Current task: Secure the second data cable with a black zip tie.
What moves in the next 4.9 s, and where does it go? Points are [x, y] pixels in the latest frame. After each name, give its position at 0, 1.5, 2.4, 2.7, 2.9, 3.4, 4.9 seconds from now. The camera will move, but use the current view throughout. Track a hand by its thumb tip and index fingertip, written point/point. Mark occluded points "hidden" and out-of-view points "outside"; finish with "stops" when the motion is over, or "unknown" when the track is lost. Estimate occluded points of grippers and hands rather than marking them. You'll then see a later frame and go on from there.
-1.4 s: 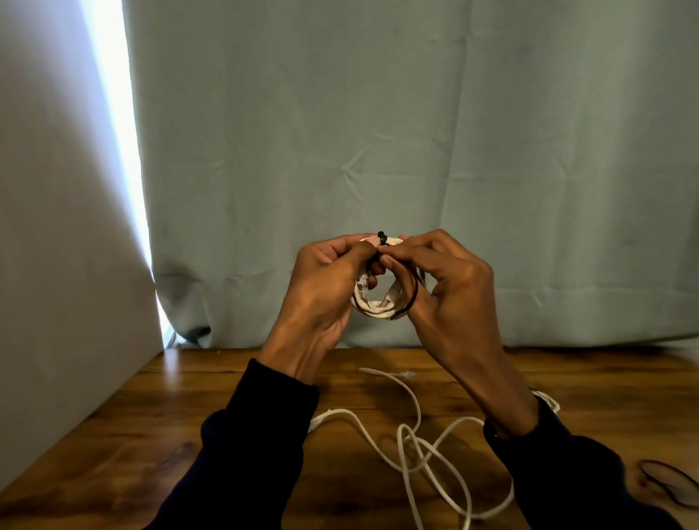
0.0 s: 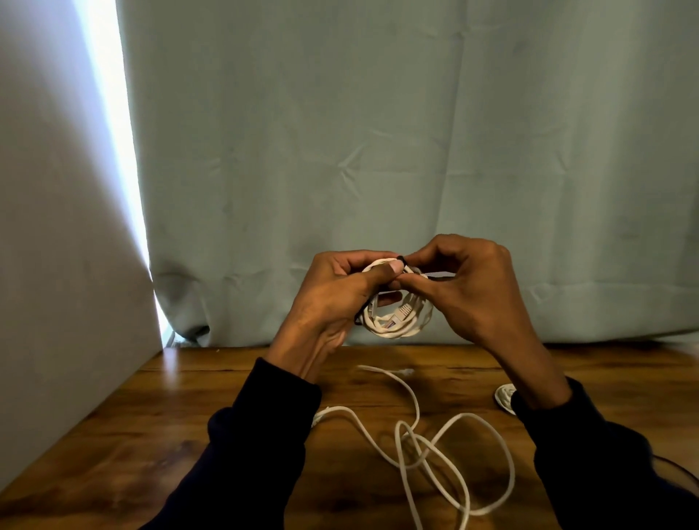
left hand: [395, 268]/[399, 261] [387, 280]/[390, 260] [385, 264]/[397, 251] [385, 258]/[397, 243] [386, 260]/[396, 245] [393, 268]/[400, 251] [392, 257]/[392, 246]
right hand: [397, 272]/[405, 258] [391, 277]/[408, 262] [389, 277]/[400, 259] [387, 269]/[403, 238] [392, 270]/[392, 241] [415, 251]/[412, 245] [412, 249]/[405, 246]

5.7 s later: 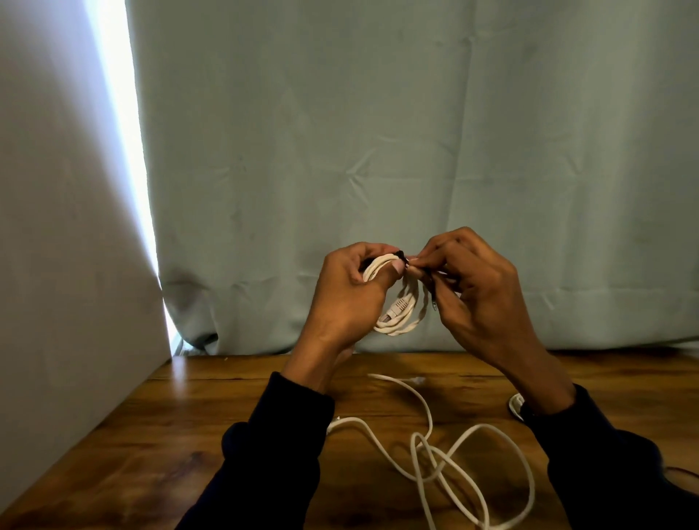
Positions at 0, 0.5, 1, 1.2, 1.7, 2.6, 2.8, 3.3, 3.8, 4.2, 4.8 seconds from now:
coiled white data cable: [396, 299] [392, 307] [380, 304] [387, 302] [406, 309] [397, 303] [398, 304] [400, 305] [402, 304] stops
black zip tie: [403, 259] [398, 265] [389, 264] [393, 262] [415, 268] [406, 259] [408, 259] [410, 262] [411, 262] [413, 263] [419, 262]
left hand: [396, 261]/[398, 252] [395, 265]/[392, 269] [384, 256]/[383, 260] [389, 253]/[389, 255] [411, 269]/[413, 265] [400, 264]/[405, 253] [399, 266]/[405, 256] [404, 264]/[408, 254] [403, 262]/[408, 253] [406, 262]/[409, 251] [410, 263]/[410, 248]
right hand: [425, 271]/[417, 264] [408, 286]/[408, 280] [397, 287]/[386, 273] [399, 282]/[398, 266] [408, 282]/[427, 259] [423, 249]/[432, 220] [421, 251]/[422, 235] [429, 246]/[427, 238] [430, 264]/[425, 259] [425, 276]/[428, 260] [429, 262]/[437, 237]

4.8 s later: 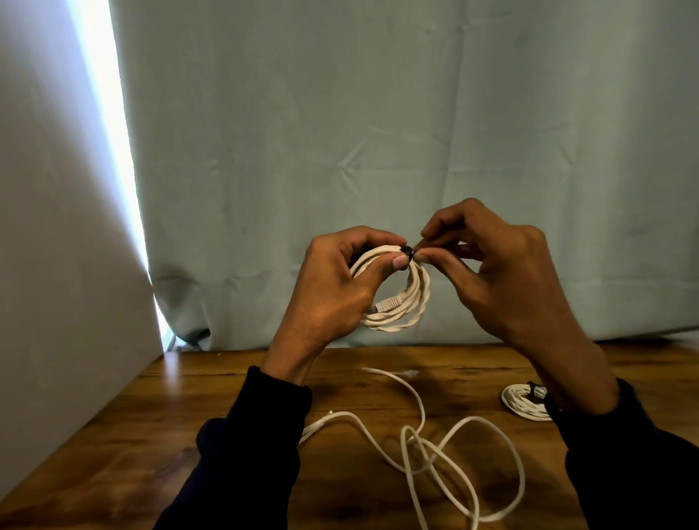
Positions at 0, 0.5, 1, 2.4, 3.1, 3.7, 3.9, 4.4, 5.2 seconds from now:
coiled white data cable: [393, 293] [399, 296] [401, 302] [402, 270] [400, 277] [394, 273] [393, 274] [389, 253] [395, 261]
black zip tie: [408, 254] [415, 257] [419, 266] [403, 240] [399, 255] [395, 251] stops
left hand: [400, 255]/[400, 240] [406, 261]/[411, 242] [410, 269]/[417, 247] [397, 241]/[392, 230] [388, 250]/[395, 265] [384, 250]/[397, 268] [385, 252]/[396, 263] [377, 247]/[380, 257] [377, 246]/[381, 251]
right hand: [418, 253]/[426, 228] [432, 258]/[429, 233] [431, 271]/[420, 260] [404, 259]/[415, 231] [398, 267]/[401, 253] [402, 259]/[402, 248] [401, 259]/[397, 251] [399, 256]/[394, 240] [393, 265]/[398, 236]

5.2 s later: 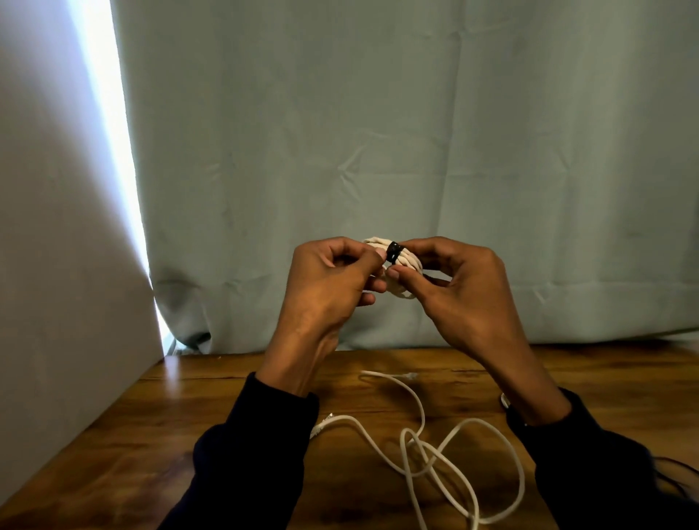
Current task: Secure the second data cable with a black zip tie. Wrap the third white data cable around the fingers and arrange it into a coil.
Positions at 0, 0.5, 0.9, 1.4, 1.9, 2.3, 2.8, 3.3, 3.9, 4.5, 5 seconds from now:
coiled white data cable: [394, 264] [399, 264] [401, 266] [393, 261] [389, 262] [387, 246] [391, 253] [387, 255] [391, 278] [407, 293] [473, 324]
black zip tie: [393, 252] [396, 256] [396, 256] [393, 251] [392, 250] [393, 248] [401, 251] [394, 283] [389, 310] [402, 325] [465, 354]
left hand: [377, 250]/[381, 255] [389, 257]/[389, 272] [388, 251]/[390, 270] [385, 250]/[383, 278] [376, 253]/[391, 270] [376, 244]/[387, 249] [379, 247]/[344, 255] [357, 240]/[368, 257] [370, 260]/[375, 269] [389, 279]/[391, 280] [447, 307]/[454, 312]
right hand: [392, 269]/[397, 240] [397, 267]/[400, 255] [395, 268]/[397, 255] [396, 263]/[395, 251] [394, 264]/[386, 256] [395, 260]/[389, 240] [402, 263]/[390, 248] [404, 290]/[386, 271] [413, 272]/[421, 260] [426, 282]/[424, 276] [489, 314]/[479, 313]

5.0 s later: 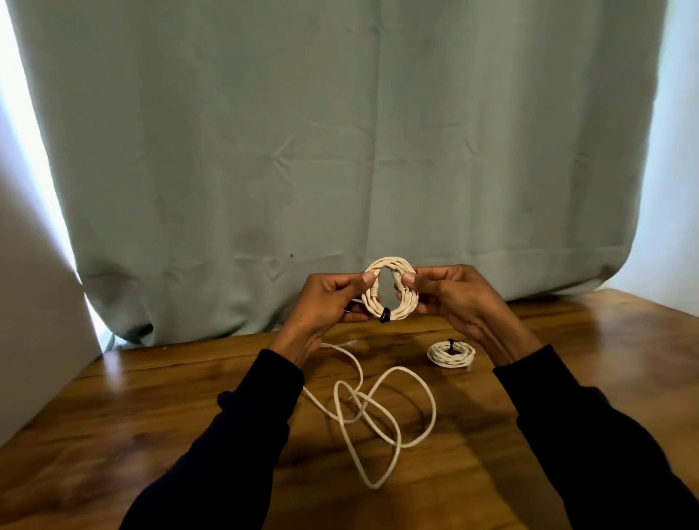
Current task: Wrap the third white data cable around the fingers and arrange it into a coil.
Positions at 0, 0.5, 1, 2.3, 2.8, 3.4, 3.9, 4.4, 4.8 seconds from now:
coiled white data cable: [390, 288] [423, 333] [408, 359] [382, 359] stops
black zip tie: [386, 315] [417, 352] hidden [397, 374] stops
loose white data cable: [360, 402] [360, 402] [366, 411] [290, 305] [281, 311] [281, 304] [284, 318] [332, 320] [342, 346]
left hand: [370, 276]/[377, 280] [391, 321]/[386, 313] [412, 357]/[405, 385] [305, 288]/[292, 316] [266, 275]/[282, 294] [275, 271]/[271, 296] [260, 255]/[278, 275] [265, 226]/[289, 256] [283, 222]/[327, 234]
right hand: [404, 280]/[397, 280] [431, 324]/[436, 332] [410, 347]/[433, 366] [357, 191]/[344, 200] [340, 227]/[323, 223] [288, 252]/[279, 263] [303, 273]/[317, 211] [306, 227]/[298, 239] [300, 268]/[292, 270]

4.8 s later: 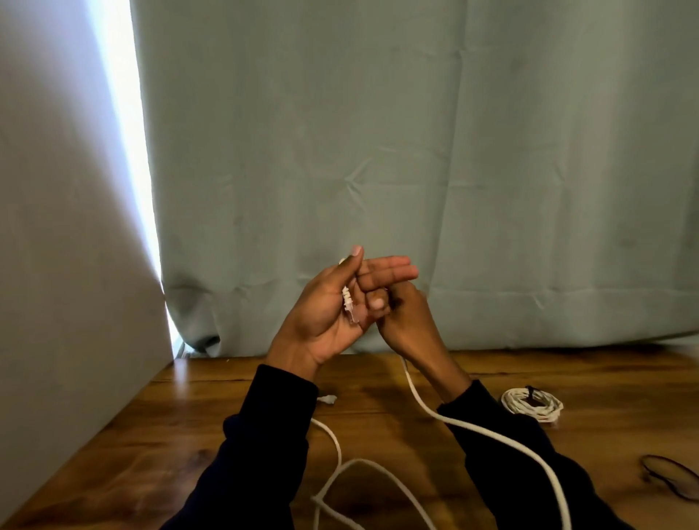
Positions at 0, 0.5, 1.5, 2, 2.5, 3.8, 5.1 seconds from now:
loose white data cable: [412, 385] [419, 401] [485, 355] [463, 453] [456, 429] [444, 346] [431, 347]
left hand: [364, 251]/[408, 265] [339, 244]/[375, 239] [376, 247]/[412, 315] [372, 249]/[412, 283] [344, 233]/[352, 225] [404, 252]/[404, 311] [369, 231]/[414, 243]
right hand: [371, 297]/[362, 298] [355, 351]/[358, 334] [425, 232]/[429, 224] [394, 301]/[389, 313] [382, 358]/[370, 326] [428, 262]/[397, 230] [391, 252]/[392, 249]

